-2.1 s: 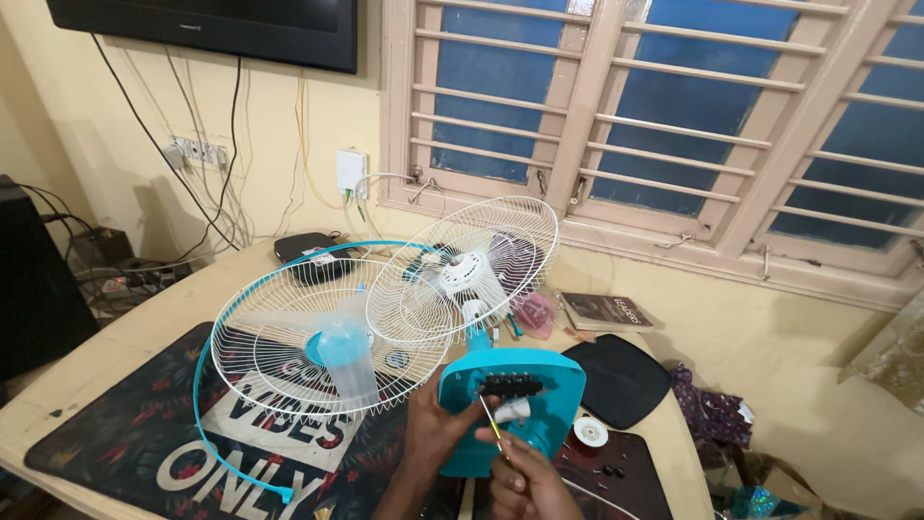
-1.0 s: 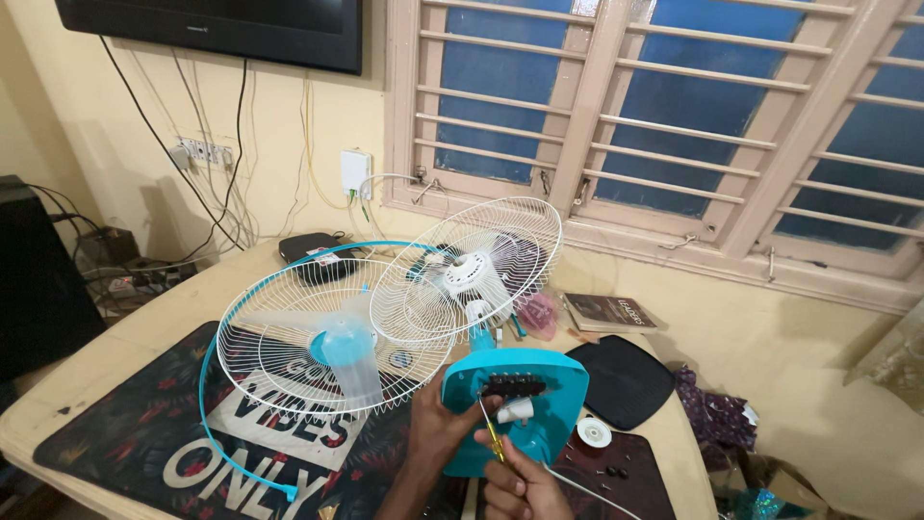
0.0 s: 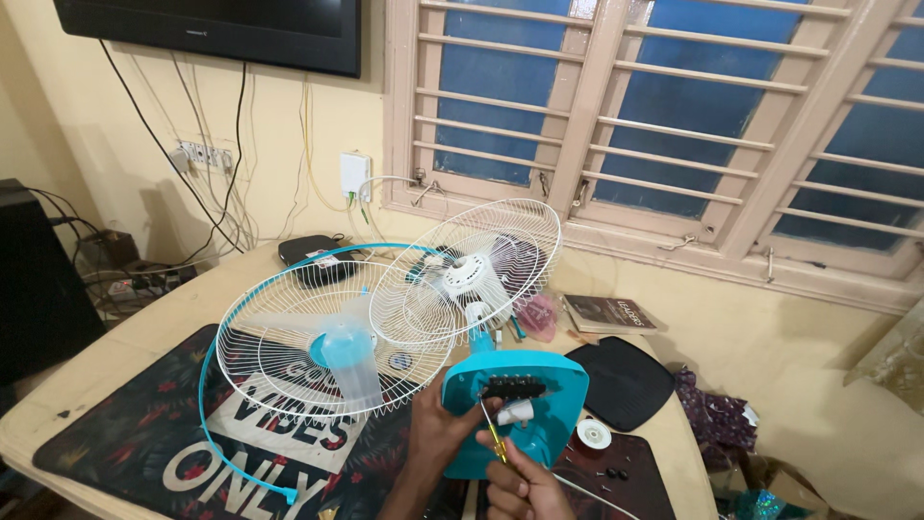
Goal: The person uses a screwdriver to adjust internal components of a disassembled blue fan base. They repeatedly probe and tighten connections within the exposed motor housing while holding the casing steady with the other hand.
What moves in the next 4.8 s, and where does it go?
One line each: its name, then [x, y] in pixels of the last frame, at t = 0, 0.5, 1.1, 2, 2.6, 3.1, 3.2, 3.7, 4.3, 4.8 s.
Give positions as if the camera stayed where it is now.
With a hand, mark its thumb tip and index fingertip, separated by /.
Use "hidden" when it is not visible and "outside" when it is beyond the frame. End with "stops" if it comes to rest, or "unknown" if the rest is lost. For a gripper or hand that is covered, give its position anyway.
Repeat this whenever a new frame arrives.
right hand: [512, 445]/[479, 438] [499, 445]/[474, 436] [495, 443]/[495, 423] [498, 448]/[490, 423] [508, 441]/[480, 430] [507, 442]/[479, 429] [505, 443]/[479, 429] [503, 442]/[478, 429] [498, 437]/[482, 430] [497, 428]/[506, 428]

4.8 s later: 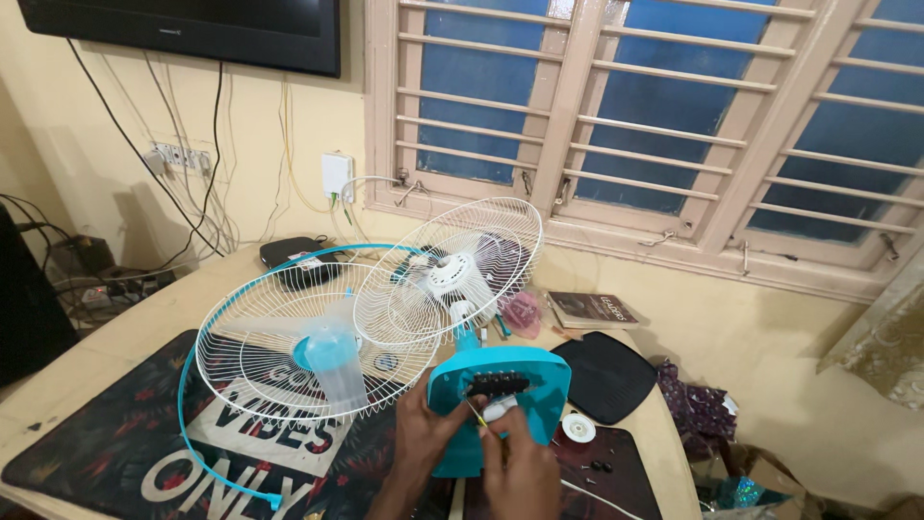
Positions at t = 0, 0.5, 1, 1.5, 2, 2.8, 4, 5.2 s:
right hand: [486, 428]/[495, 427] [484, 445]/[487, 434] [498, 443]/[475, 436] [496, 441]/[470, 434] [493, 434]/[475, 433] [484, 443]/[486, 414] [502, 441]/[474, 437] [490, 432]/[492, 424]

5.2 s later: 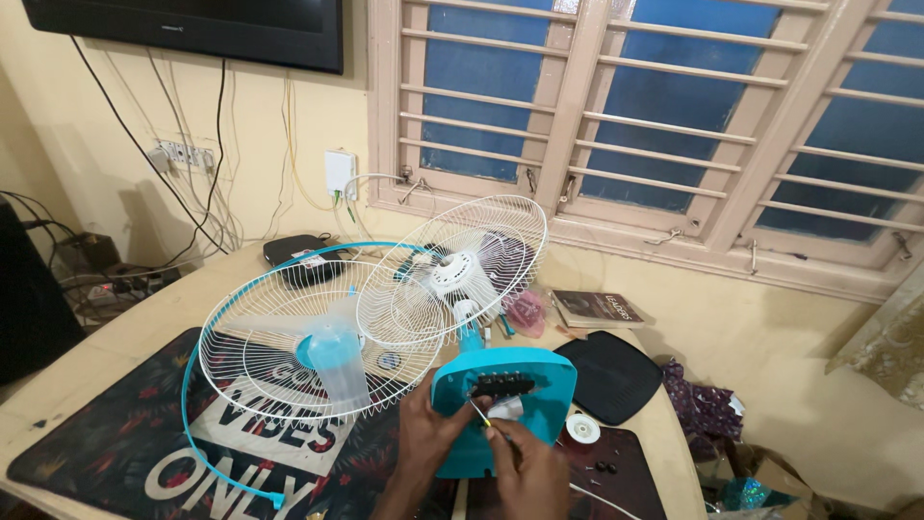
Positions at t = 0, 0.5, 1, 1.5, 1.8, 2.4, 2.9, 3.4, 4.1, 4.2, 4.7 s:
right hand: [492, 431]/[494, 423] [494, 440]/[493, 427] [502, 436]/[476, 439] [501, 434]/[476, 439] [500, 433]/[476, 439] [498, 427]/[486, 435] [487, 431]/[489, 422] [488, 444]/[495, 431] [496, 455]/[491, 426] [497, 451]/[489, 426] [486, 445]/[476, 427]

